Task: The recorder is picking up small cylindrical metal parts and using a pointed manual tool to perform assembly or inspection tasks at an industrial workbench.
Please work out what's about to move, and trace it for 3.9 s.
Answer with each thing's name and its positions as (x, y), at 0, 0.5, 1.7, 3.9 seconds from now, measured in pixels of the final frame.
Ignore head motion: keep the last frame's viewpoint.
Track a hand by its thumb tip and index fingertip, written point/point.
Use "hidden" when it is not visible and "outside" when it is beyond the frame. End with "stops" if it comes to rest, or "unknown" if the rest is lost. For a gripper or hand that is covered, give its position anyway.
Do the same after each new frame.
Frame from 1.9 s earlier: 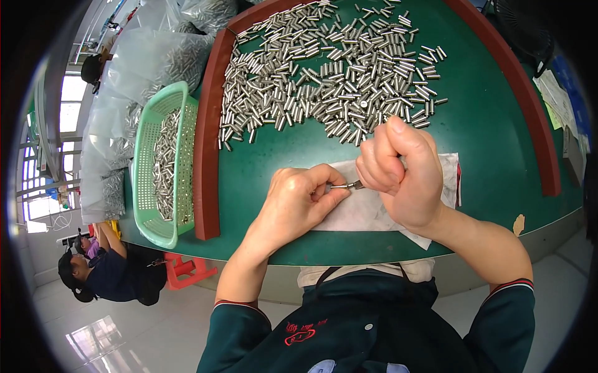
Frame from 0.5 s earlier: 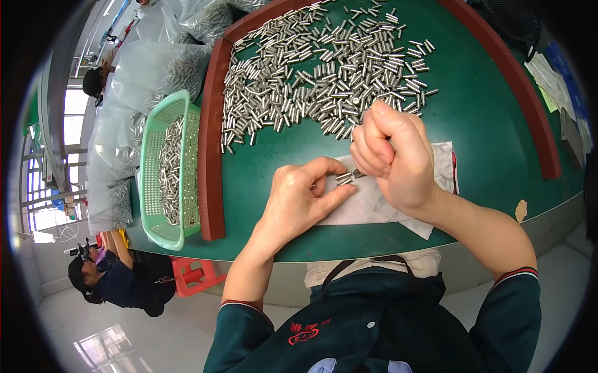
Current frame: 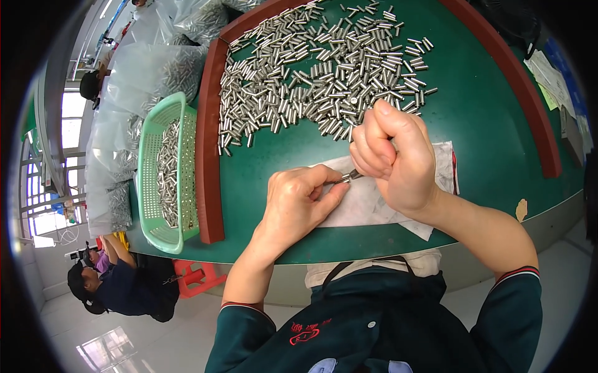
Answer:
left hand: (337, 187)/(330, 182) (337, 188)/(331, 182) (332, 180)/(324, 188) (276, 133)/(273, 122)
right hand: (376, 106)/(392, 158) (377, 103)/(392, 158) (376, 103)/(388, 157) (379, 94)/(394, 145)

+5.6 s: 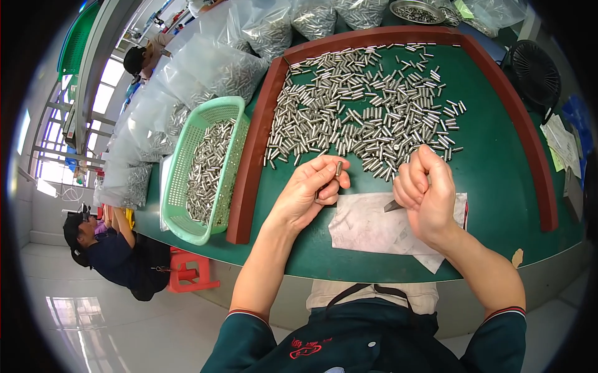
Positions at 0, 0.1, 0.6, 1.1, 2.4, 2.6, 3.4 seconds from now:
handful of steel pins: (337, 170) (336, 169) (340, 206) (367, 214) (342, 183) (320, 184) (307, 174)
left hand: (333, 165)/(344, 167) (332, 164)/(343, 166) (364, 211)/(355, 206) (364, 218)/(356, 216) (334, 179)/(345, 180) (314, 159)/(329, 171) (326, 165)/(311, 169)
right hand: (421, 146)/(425, 187) (422, 147)/(425, 188) (419, 149)/(424, 190) (416, 160)/(417, 205) (417, 166)/(421, 208) (419, 163)/(422, 205) unknown

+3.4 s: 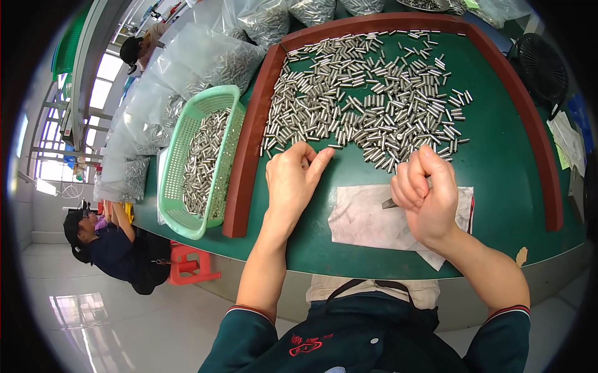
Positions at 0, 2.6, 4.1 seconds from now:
handful of steel pins: (306, 163) hidden (319, 163)
left hand: (326, 154)/(310, 158) (340, 147)/(323, 147) (320, 148)/(334, 148)

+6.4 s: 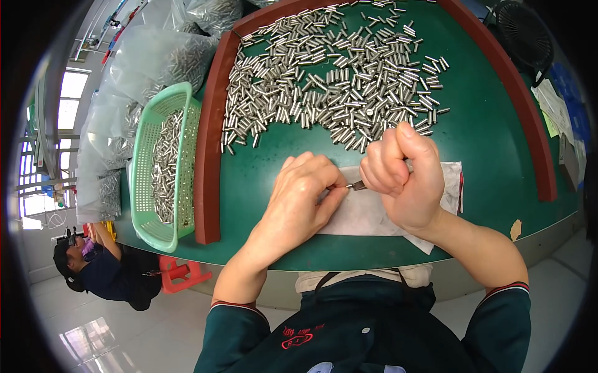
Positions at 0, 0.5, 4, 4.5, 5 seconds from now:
flat pointed metal hand tool: (360, 186) (352, 185) (369, 187) stops
left hand: (337, 191)/(333, 188) (337, 190)/(333, 189) (300, 128)/(288, 130) (292, 135)/(294, 131) (287, 133)/(295, 126)
right hand: (401, 122)/(404, 176) (378, 136)/(387, 188) (401, 110)/(409, 162) (403, 110)/(411, 161) unknown

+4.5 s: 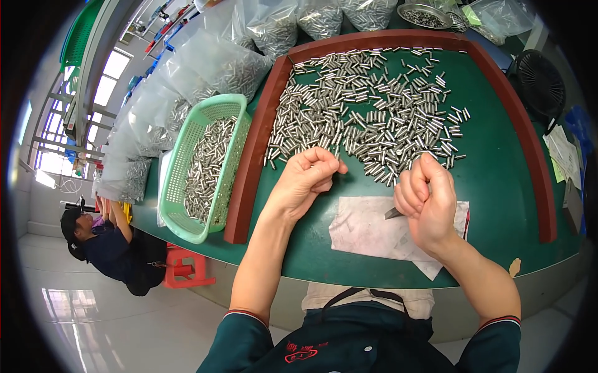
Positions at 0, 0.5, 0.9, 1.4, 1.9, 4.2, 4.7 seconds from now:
small steel pin: (337, 155) (335, 159) (355, 181) (374, 218) (374, 219) hidden hidden
left hand: (332, 163)/(334, 160) (327, 160)/(334, 156) (350, 185)/(352, 185) (367, 222)/(359, 219) (367, 222)/(358, 221) (336, 168)/(336, 160) (335, 170)/(337, 162)

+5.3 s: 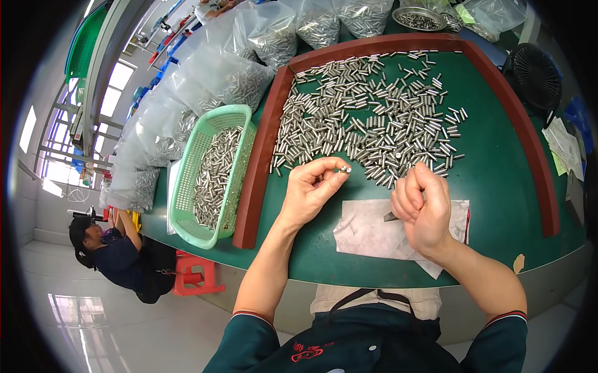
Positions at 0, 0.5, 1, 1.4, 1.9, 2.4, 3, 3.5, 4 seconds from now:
pair of steel pins: (345, 170) (371, 227) (372, 222) (375, 221) (376, 220) (376, 220) (377, 220) (376, 221) hidden
left hand: (341, 176)/(343, 170) (364, 234)/(367, 227) (366, 229)/(365, 223) stops

